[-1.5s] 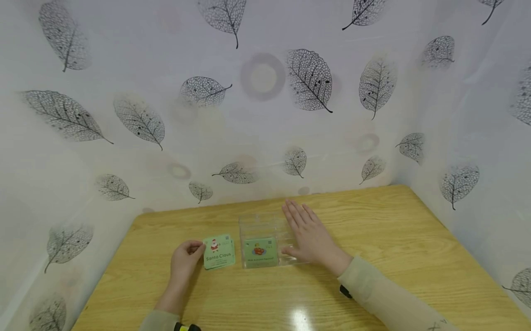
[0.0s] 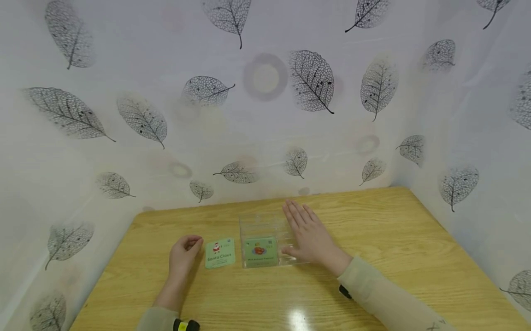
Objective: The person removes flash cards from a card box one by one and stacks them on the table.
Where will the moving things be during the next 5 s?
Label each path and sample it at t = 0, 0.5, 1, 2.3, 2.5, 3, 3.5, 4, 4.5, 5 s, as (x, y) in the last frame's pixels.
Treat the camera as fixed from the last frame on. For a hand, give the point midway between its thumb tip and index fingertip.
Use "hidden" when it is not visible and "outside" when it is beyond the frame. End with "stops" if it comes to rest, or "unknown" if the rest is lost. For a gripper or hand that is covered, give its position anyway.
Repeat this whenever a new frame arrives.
left hand: (199, 241) (200, 240) (206, 239) (222, 241) (224, 242) (230, 242) (234, 243) (237, 244) (241, 245) (242, 246)

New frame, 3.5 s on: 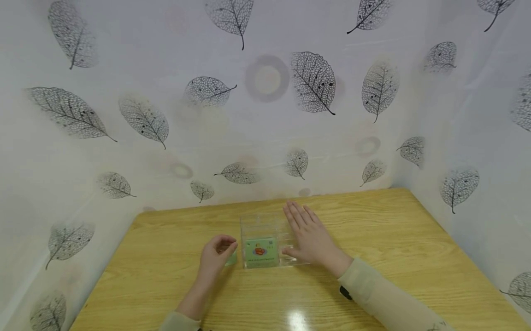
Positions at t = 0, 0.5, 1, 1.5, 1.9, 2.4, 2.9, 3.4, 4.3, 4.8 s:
left hand: (235, 244) (238, 244) (242, 246) (243, 247) (244, 247) (244, 246) (245, 246) (245, 246) (242, 243) (242, 241)

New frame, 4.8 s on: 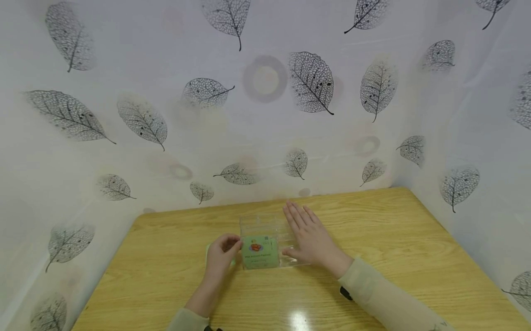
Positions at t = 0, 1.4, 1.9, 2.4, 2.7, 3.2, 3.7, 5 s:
green Mid-Autumn Festival flash card: (258, 249) (254, 246) (250, 247) (245, 248) (243, 249) (239, 249) (234, 250) (223, 251)
left hand: (241, 242) (237, 239) (233, 239) (229, 239) (227, 240) (222, 241) (217, 241) (205, 242)

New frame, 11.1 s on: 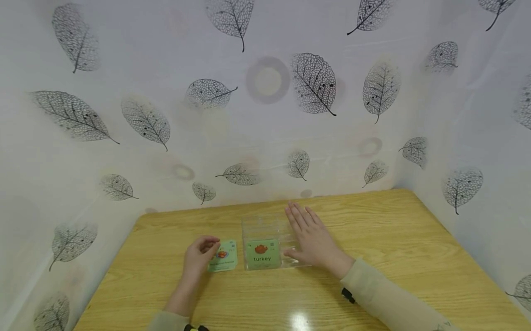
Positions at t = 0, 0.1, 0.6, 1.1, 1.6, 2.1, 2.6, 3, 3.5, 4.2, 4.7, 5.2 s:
left hand: (217, 244) (219, 244) (224, 245) (228, 246) (233, 246) (237, 247) (241, 247) stops

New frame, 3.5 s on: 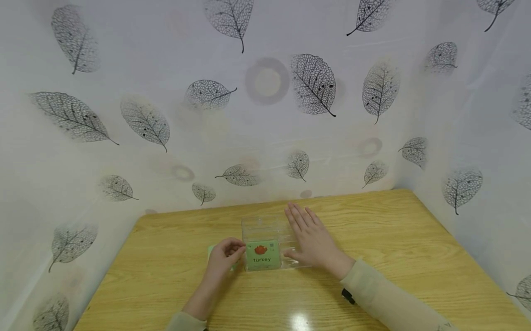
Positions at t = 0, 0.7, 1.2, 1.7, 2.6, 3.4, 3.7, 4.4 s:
green turkey flash card: (262, 255) (262, 255) (262, 255) (260, 254) (259, 252) (259, 249) (258, 247) (255, 246)

